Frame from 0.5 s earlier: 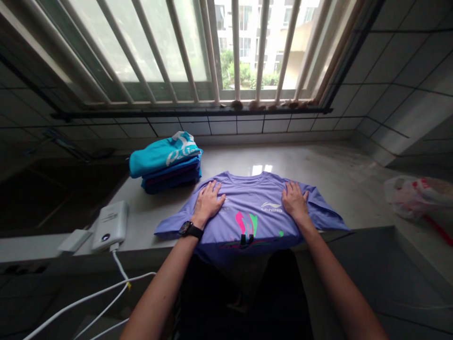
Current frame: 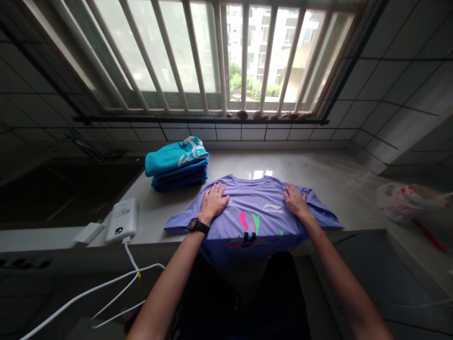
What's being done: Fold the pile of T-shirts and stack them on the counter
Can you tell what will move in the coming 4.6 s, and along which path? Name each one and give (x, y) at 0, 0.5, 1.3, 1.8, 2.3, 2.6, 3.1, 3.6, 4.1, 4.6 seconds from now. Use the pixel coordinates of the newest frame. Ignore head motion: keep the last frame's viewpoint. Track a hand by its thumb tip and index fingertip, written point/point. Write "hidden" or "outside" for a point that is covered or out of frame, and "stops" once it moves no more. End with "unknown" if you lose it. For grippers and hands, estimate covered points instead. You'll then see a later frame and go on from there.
left hand: (227, 196)/(225, 185) (226, 195)/(224, 185) (226, 195)/(225, 185) (227, 195)/(225, 185) (226, 195)/(224, 185) (226, 195)/(224, 185) (225, 195)/(222, 185) (235, 195)/(230, 183) (239, 193)/(234, 182) (238, 193)/(233, 183)
right hand: (286, 193)/(284, 187) (324, 206)/(331, 202) (338, 199)/(337, 188) (318, 218)/(329, 231) (290, 224)/(285, 210) (330, 237)/(312, 226) (270, 201)/(272, 191) (274, 186)/(279, 178) (293, 194)/(294, 185) unknown

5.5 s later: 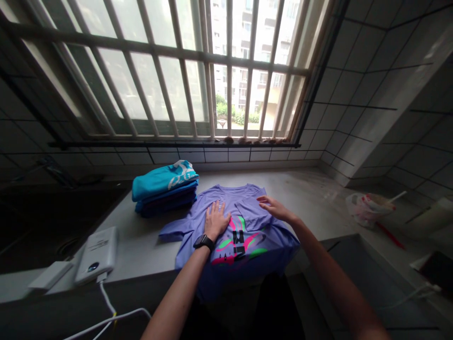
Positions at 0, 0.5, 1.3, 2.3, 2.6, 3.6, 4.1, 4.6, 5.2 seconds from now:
purple T-shirt: (237, 232) (236, 231) (237, 232) (245, 233) (246, 234) (246, 235) (246, 233) stops
left hand: (228, 214)/(224, 203) (227, 214)/(223, 204) (169, 228)/(171, 225) (176, 214)/(175, 217) unknown
right hand: (259, 204)/(254, 200) (242, 209)/(242, 201) (250, 211)/(250, 203) (259, 216)/(258, 207) stops

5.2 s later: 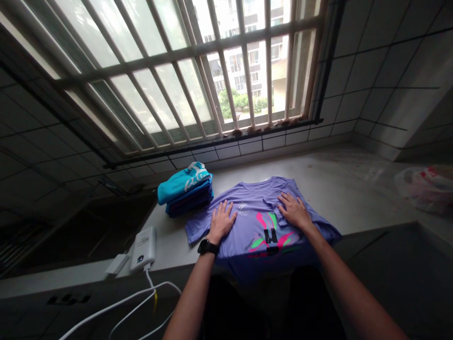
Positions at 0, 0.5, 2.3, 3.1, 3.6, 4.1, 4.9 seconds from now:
left hand: (235, 214)/(232, 204) (196, 224)/(188, 218) (231, 207)/(230, 207) (219, 225)/(219, 227) (222, 228)/(225, 227) (215, 252)/(223, 245) (218, 246)/(224, 244)
right hand: (279, 206)/(277, 198) (280, 206)/(278, 197) (282, 191)/(283, 189) (297, 214)/(293, 216) (304, 219)/(293, 216) (318, 239)/(305, 229) (308, 236)/(304, 228)

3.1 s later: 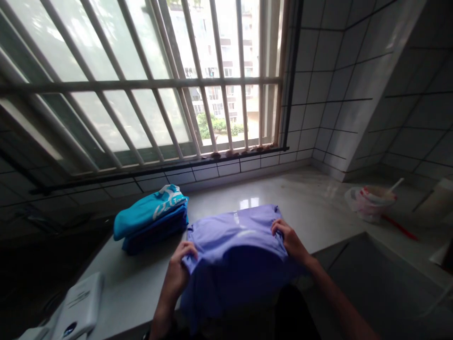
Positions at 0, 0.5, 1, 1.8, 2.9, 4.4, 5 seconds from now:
purple T-shirt: (237, 253) (242, 251) (242, 248) (242, 248) (242, 245) (245, 246) (246, 244)
left hand: (195, 258)/(195, 261) (197, 262)/(202, 260) (188, 295)/(198, 284) (192, 287)/(199, 282) (190, 289)/(200, 280) stops
right hand: (276, 236)/(273, 238) (283, 240)/(272, 238) (297, 259)/(284, 250) (288, 257)/(284, 249) (285, 258)/(282, 248) (288, 257)/(288, 242) (289, 257)/(290, 239)

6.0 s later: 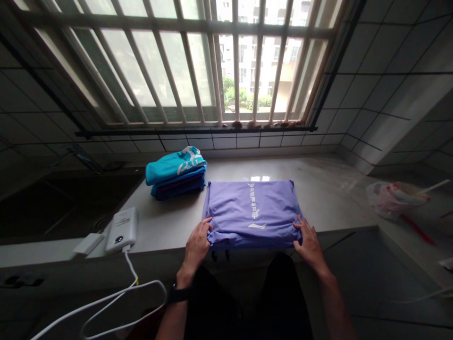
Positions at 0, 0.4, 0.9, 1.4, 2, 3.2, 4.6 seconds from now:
purple T-shirt: (253, 214) (253, 215) (251, 211) (249, 205) (247, 206) (252, 212) (240, 215)
left hand: (203, 236)/(213, 232) (203, 236)/(213, 232) (207, 221)/(217, 214) (207, 225)/(216, 218) (232, 235)/(232, 224) (209, 254)/(222, 243) (234, 244)/(230, 230)
right hand: (297, 239)/(291, 224) (296, 237)/(291, 226) (293, 220)/(282, 209) (276, 216)/(275, 209) (271, 208)/(267, 205) (275, 245)/(262, 232) (264, 215)/(253, 208)

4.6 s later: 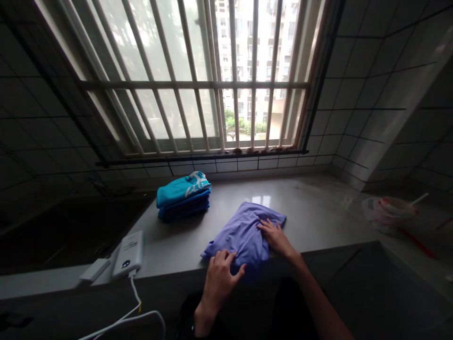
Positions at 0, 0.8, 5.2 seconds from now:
purple T-shirt: (244, 236) (255, 238) (329, 183)
stack of folded turquoise and blue T-shirts: (184, 196) (184, 196) (311, 198)
left hand: (240, 267)/(235, 253) (223, 231)/(234, 225) (295, 206)/(286, 205)
right hand: (267, 235)/(256, 228) (269, 246)/(262, 245) (255, 252)/(256, 236)

